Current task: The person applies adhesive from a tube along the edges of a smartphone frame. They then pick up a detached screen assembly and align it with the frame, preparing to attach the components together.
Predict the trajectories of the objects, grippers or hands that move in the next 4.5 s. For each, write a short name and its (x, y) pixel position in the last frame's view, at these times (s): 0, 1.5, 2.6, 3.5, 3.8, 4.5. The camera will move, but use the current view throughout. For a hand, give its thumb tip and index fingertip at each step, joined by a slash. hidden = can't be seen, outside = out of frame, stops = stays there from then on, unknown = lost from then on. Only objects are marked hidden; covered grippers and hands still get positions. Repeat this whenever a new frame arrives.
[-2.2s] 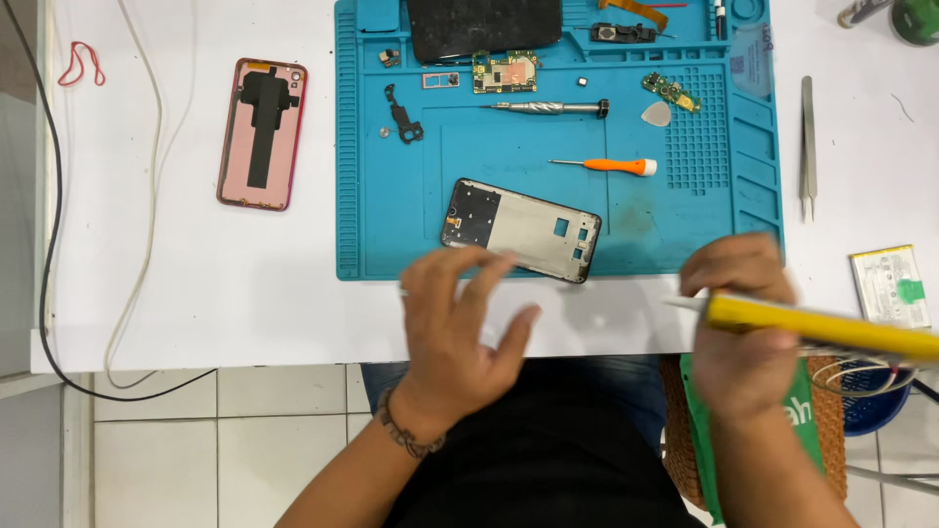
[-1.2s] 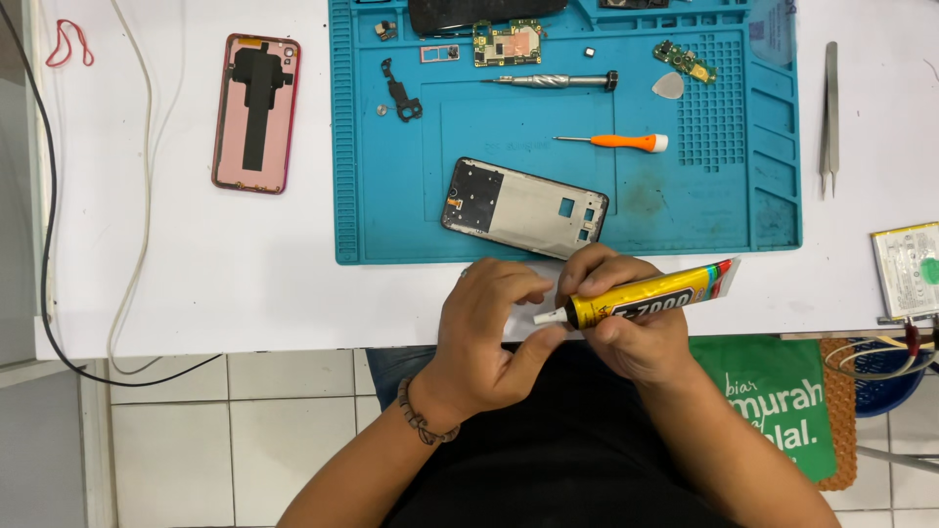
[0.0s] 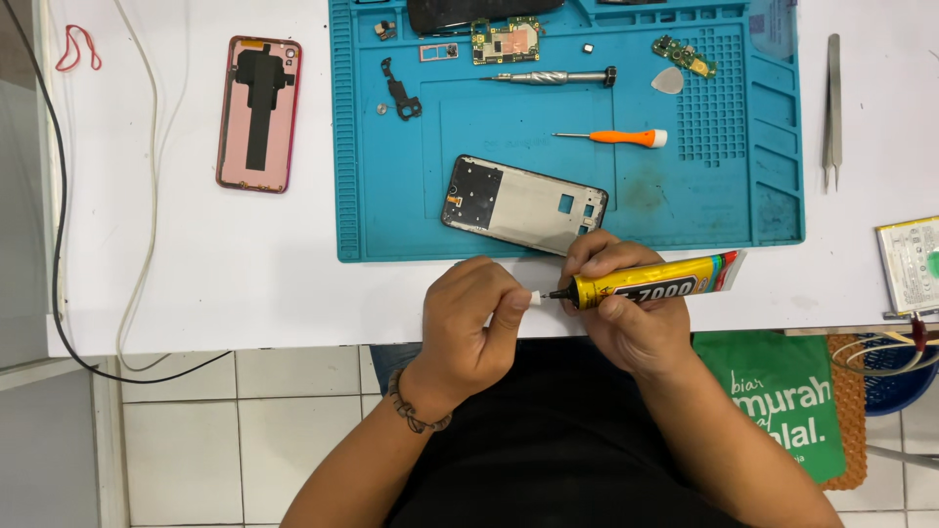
yellow T-7000 glue tube: (653, 282) (653, 273) (687, 252) (668, 259) (715, 288) (666, 245)
small white glue cap: (534, 298) (401, 214) stops
black and silver phone frame: (524, 207) (524, 207) (524, 207) (524, 207) (513, 221) (511, 299)
left hand: (523, 286)/(525, 314) (553, 292)/(552, 292) (542, 377)/(554, 383) (468, 243)/(480, 156) (468, 247)/(441, 122) (461, 241)/(515, 204)
right hand: (599, 303)/(589, 271) (600, 293)/(589, 262) (644, 257)/(622, 249) (643, 269)/(616, 254) (673, 307)/(650, 270) (581, 238)/(594, 204)

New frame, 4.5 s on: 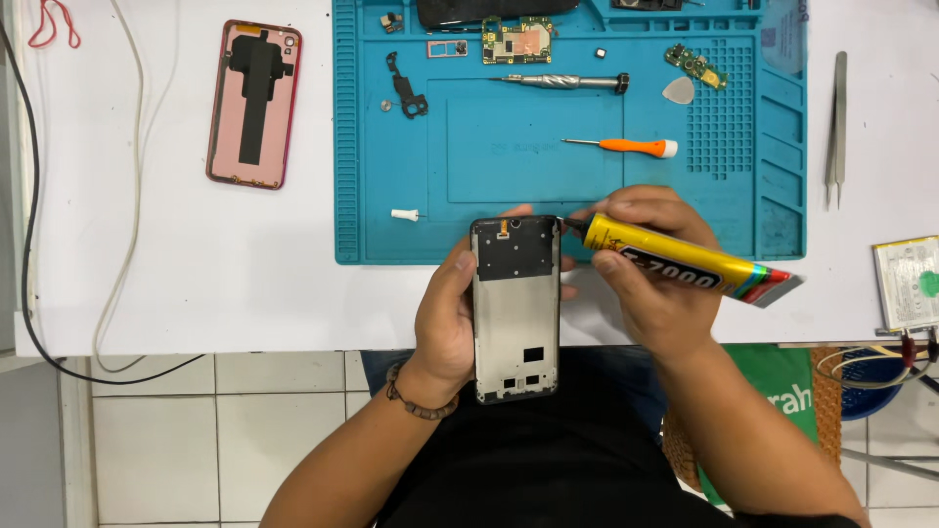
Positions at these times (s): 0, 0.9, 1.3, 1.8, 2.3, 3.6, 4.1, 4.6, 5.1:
yellow T-7000 glue tube: (687, 263) (670, 132) (667, 136) (661, 138) (663, 133) (671, 129) (669, 131) (650, 142) (606, 155)
black and silver phone frame: (516, 308) (520, 198) (521, 200) (522, 203) (521, 200) (519, 200) (515, 199) (512, 198) (512, 206)
left hand: (472, 249)/(527, 211) (517, 145)/(514, 110) (517, 148)/(514, 114) (515, 151)/(513, 116) (512, 147)/(512, 118) (509, 145)/(506, 114) (507, 147)/(505, 114) (500, 147)/(499, 115) (506, 156)/(488, 141)
right hand: (598, 251)/(613, 216) (581, 134)/(592, 99) (577, 137)/(591, 103) (569, 137)/(583, 106) (573, 135)/(586, 103) (582, 130)/(592, 96) (580, 128)/(591, 95) (570, 131)/(579, 99) (536, 142)/(547, 115)

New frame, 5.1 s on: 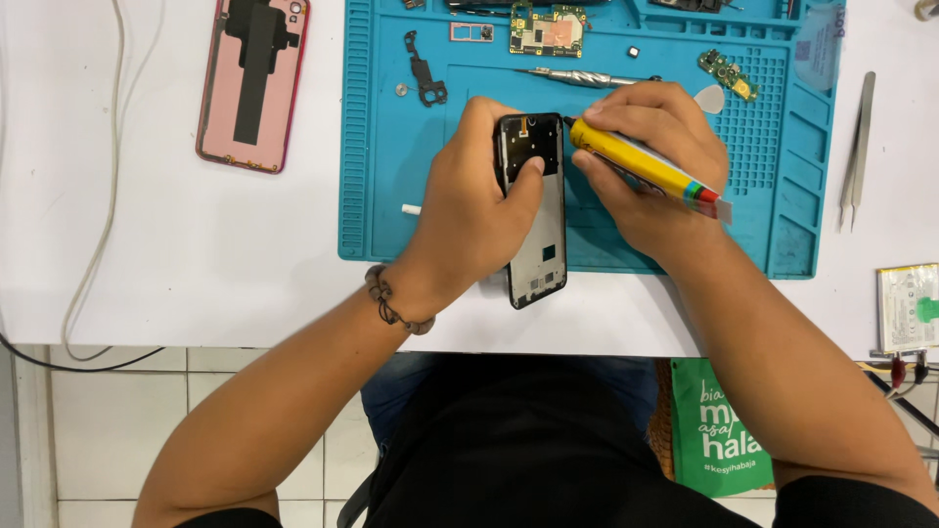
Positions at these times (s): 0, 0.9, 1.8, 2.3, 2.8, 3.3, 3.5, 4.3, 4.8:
yellow T-7000 glue tube: (647, 167) (612, 173) (612, 189) (613, 206) (614, 219) (615, 235) (616, 241) (619, 270) (619, 286)
left hand: (539, 159)/(521, 141) (524, 157)/(500, 148) (523, 157)/(509, 130) stops
right hand: (571, 146)/(589, 119) (551, 160)/(562, 134) (552, 176)/(558, 150) (556, 189)/(559, 164) (556, 205)/(560, 176) (557, 218)/(563, 190) (556, 226)/(562, 196) (562, 254)/(566, 223) (562, 265)/(568, 232)

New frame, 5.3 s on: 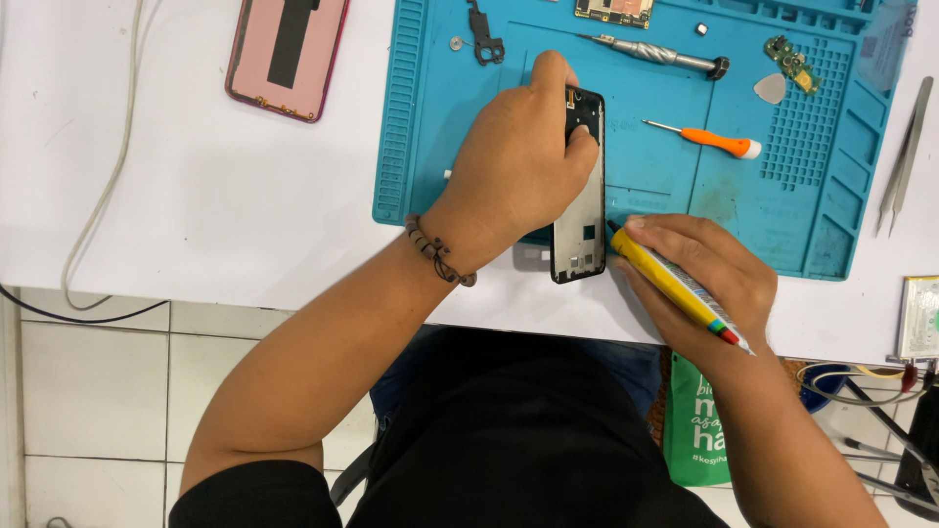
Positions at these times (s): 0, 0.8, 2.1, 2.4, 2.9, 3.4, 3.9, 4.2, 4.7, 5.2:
yellow T-7000 glue tube: (676, 289) (678, 315) (771, 296) (814, 287) (807, 237) (742, 196) (728, 192) (725, 193) (720, 207) (725, 224)
black and silver phone frame: (580, 185) (579, 185) (580, 183) (573, 121) (564, 175) (577, 202) (573, 199) (574, 200) (578, 209) (580, 216)
left hand: (580, 128)/(568, 99) (579, 128)/(566, 99) (581, 124)/(566, 93) (568, 65)/(553, 25) (559, 238)/(501, 90) (581, 261)/(533, 146) (578, 255)/(528, 142) (581, 257)/(530, 143) (589, 265)/(541, 155) (591, 271)/(544, 161)
right hand: (611, 263)/(629, 228) (616, 290)/(631, 257) (691, 292)/(682, 252) (733, 272)/(750, 224) (721, 231)/(742, 184) (666, 184)/(687, 145) (652, 182)/(672, 146) (647, 182)/(667, 148) (647, 188)/(665, 158) (651, 202)/(670, 175)

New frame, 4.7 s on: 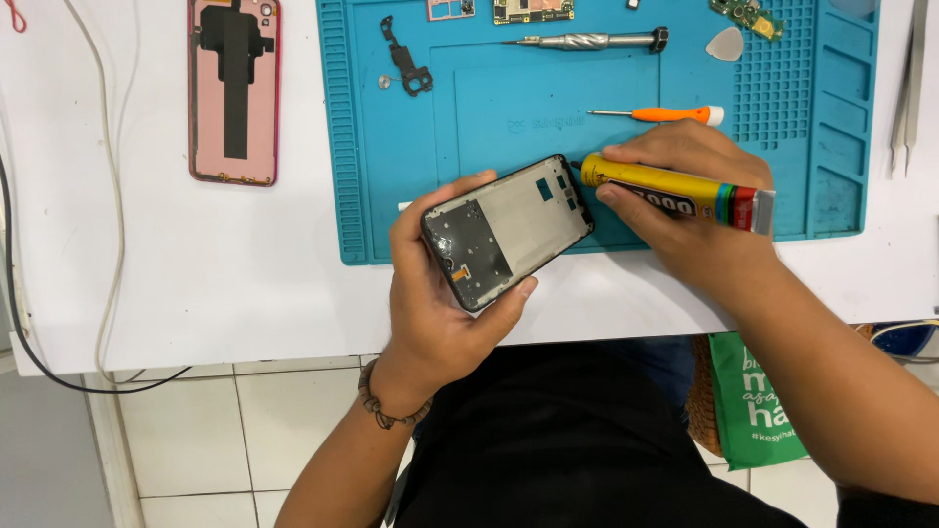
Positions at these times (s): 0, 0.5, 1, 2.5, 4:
yellow T-7000 glue tube: (673, 192) (682, 209) (685, 230) (699, 273) (827, 238)
black and silver phone frame: (506, 232) (510, 238) (510, 237) (514, 240) (520, 249)
left hand: (529, 284)/(457, 187) (535, 289)/(460, 193) (534, 286)/(460, 191) (537, 292)/(463, 196) (491, 253)/(476, 182)
right hand: (596, 185)/(605, 153) (603, 199)/(614, 170) (607, 214)/(619, 186) (622, 257)/(635, 227) (747, 228)/(767, 180)

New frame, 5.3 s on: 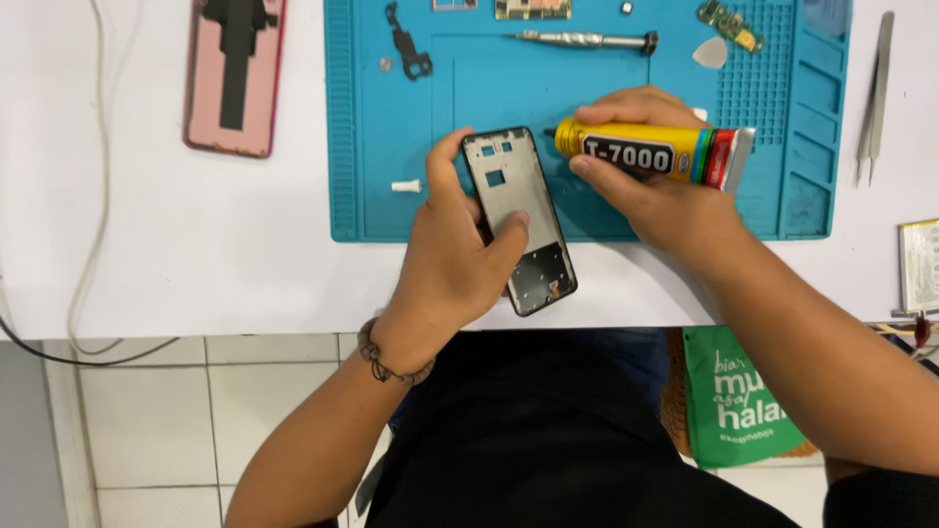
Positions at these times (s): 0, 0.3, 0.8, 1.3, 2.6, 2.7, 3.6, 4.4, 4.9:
yellow T-7000 glue tube: (651, 151) (653, 153) (649, 157) (642, 167) (643, 197) (644, 200) (646, 230) (653, 257) (657, 274)
left hand: (520, 216)/(470, 132) (519, 215)/(479, 144) stops
right hand: (570, 156)/(577, 120) (569, 154)/(578, 124) (567, 158)/(575, 125) (561, 157)/(570, 135) (568, 180)/(575, 166) (569, 181)/(577, 167) (571, 209)/(581, 189) (579, 236)/(591, 212) (585, 248)/(592, 228)

